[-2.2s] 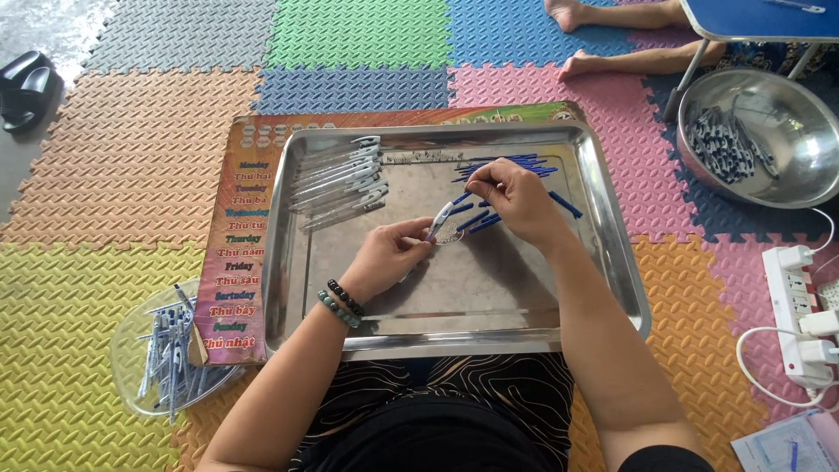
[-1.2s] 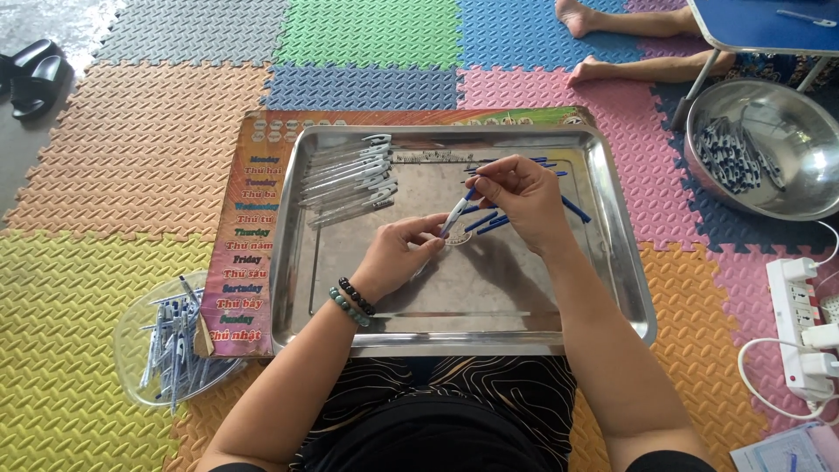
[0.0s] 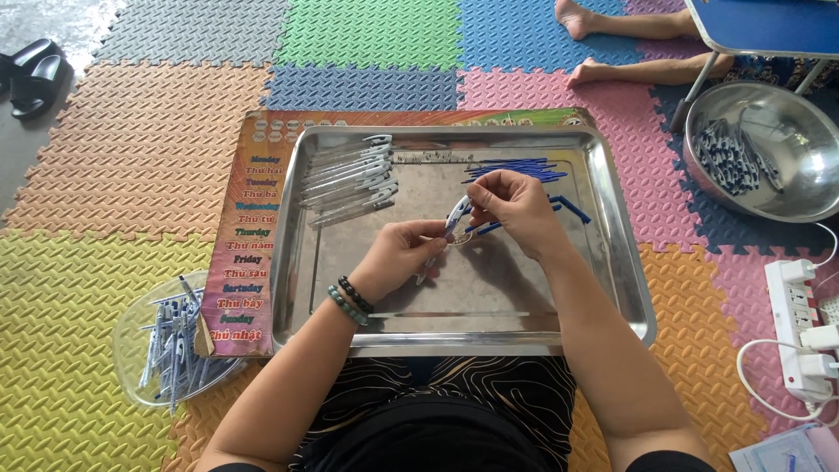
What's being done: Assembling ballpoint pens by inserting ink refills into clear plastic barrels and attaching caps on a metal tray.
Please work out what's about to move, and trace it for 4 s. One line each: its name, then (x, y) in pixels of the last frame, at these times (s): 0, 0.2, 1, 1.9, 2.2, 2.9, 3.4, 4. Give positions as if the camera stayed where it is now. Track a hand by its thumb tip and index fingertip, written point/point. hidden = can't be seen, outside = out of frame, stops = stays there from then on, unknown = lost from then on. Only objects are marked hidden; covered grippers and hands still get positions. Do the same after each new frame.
clear pen barrel with white clip: (446, 236) (447, 237) (446, 240) (447, 242) (448, 242) (406, 215) (138, 301) hidden
left hand: (444, 248)/(447, 228) (442, 246)/(450, 229) (446, 253)/(449, 233) (443, 257)/(449, 237) (441, 258)/(449, 239) (400, 230)/(407, 204) (140, 315)/(137, 305) (325, 204)/(332, 192)
right hand: (470, 188)/(472, 192) (475, 190)/(471, 193) (472, 195)/(472, 200) (470, 190)/(476, 217) (468, 193)/(477, 224) (543, 144)/(537, 148) (471, 192)/(467, 189) (465, 202)/(464, 207)

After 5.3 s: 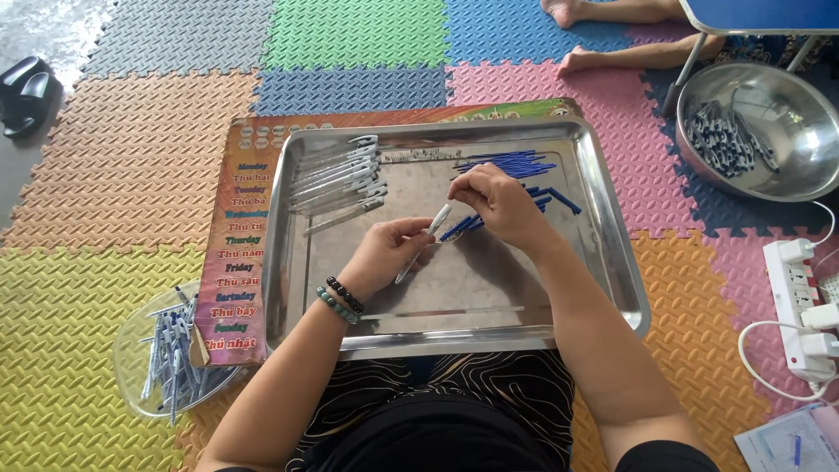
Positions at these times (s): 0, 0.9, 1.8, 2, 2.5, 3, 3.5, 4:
clear pen barrel with white clip: (423, 243) (419, 238) (416, 242) (418, 243) (410, 224) (420, 241) (424, 245) (427, 241)
blue ink refill: hidden (489, 160) (462, 186) (456, 193) hidden hidden hidden hidden
blue pen plunger: hidden (457, 231) (457, 231) (457, 231) (454, 232) (461, 190) (462, 189) (456, 194)
left hand: (427, 239)/(432, 224) (423, 230)/(430, 219) (422, 236)/(425, 224) (424, 237)/(427, 223) (410, 217)/(415, 201) (424, 234)/(431, 221) (430, 240)/(436, 226) (432, 238)/(437, 220)
right hand: (455, 193)/(447, 188) (510, 167)/(504, 158) (478, 173)/(471, 170) (474, 177)/(464, 178) (451, 234)/(457, 226) (464, 189)/(464, 183) (460, 191)/(466, 171) (464, 185)/(461, 170)

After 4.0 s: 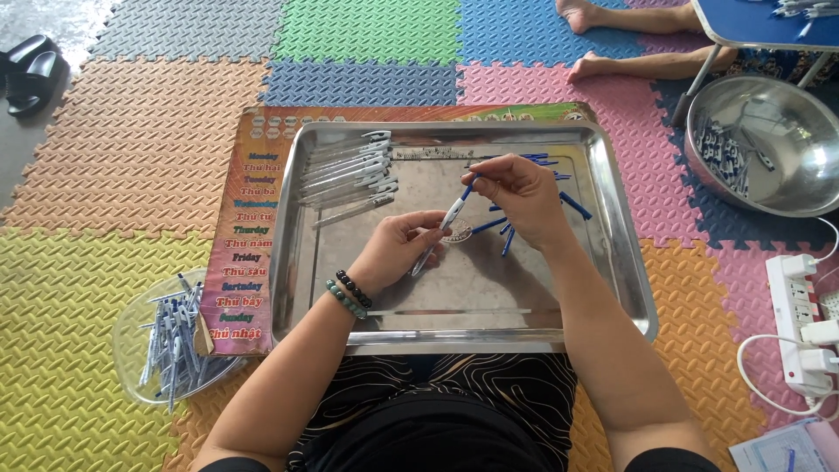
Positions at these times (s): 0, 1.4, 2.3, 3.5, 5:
clear pen barrel with white clip: (355, 212) (355, 212) (355, 212) (355, 212) (443, 219)
left hand: (441, 234)/(446, 216) (436, 232)/(445, 216) (436, 233)/(445, 218) (176, 242)/(169, 216) (439, 245)/(443, 220)
right hand: (476, 182)/(474, 167) (467, 197)/(460, 191) (465, 195)/(461, 196) (492, 178)/(492, 170) (467, 184)/(470, 172)

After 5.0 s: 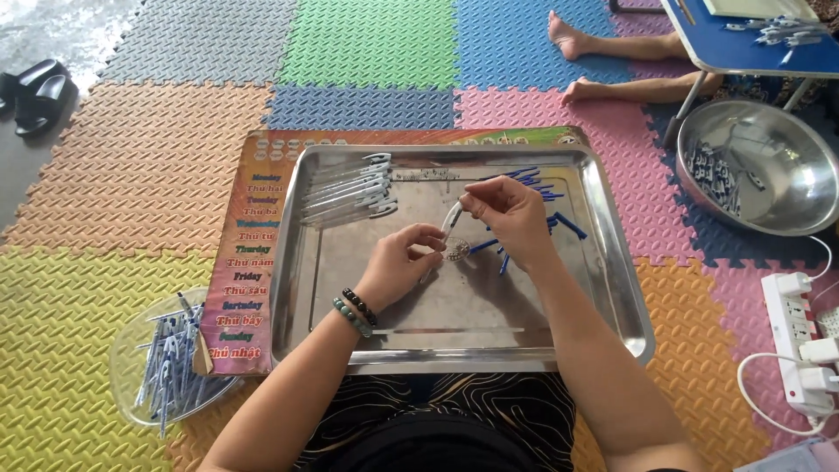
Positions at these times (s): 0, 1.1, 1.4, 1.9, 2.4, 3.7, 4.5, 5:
clear pen barrel with white clip: (442, 236) (422, 241) (425, 241) (429, 244) (420, 228) (434, 240) stops
blue ink refill: hidden (485, 177) (475, 199) (462, 209) hidden hidden hidden hidden
blue pen plunger: (484, 245) (484, 245) (484, 245) (484, 245) (483, 242) (474, 203) stops
left hand: (438, 261)/(441, 237) (426, 252)/(425, 230) (427, 256)/(429, 232) (428, 260)/(434, 236) (427, 240)/(427, 215) (430, 255)/(439, 232) (432, 250)/(440, 227) (434, 248)/(439, 227)
right hand: (465, 201)/(468, 189) (501, 183)/(503, 179) (490, 192)/(484, 186) (478, 198)/(467, 198) (488, 244)/(485, 235) (483, 192)/(481, 186) (484, 190)/(482, 184) (478, 194)/(471, 191)

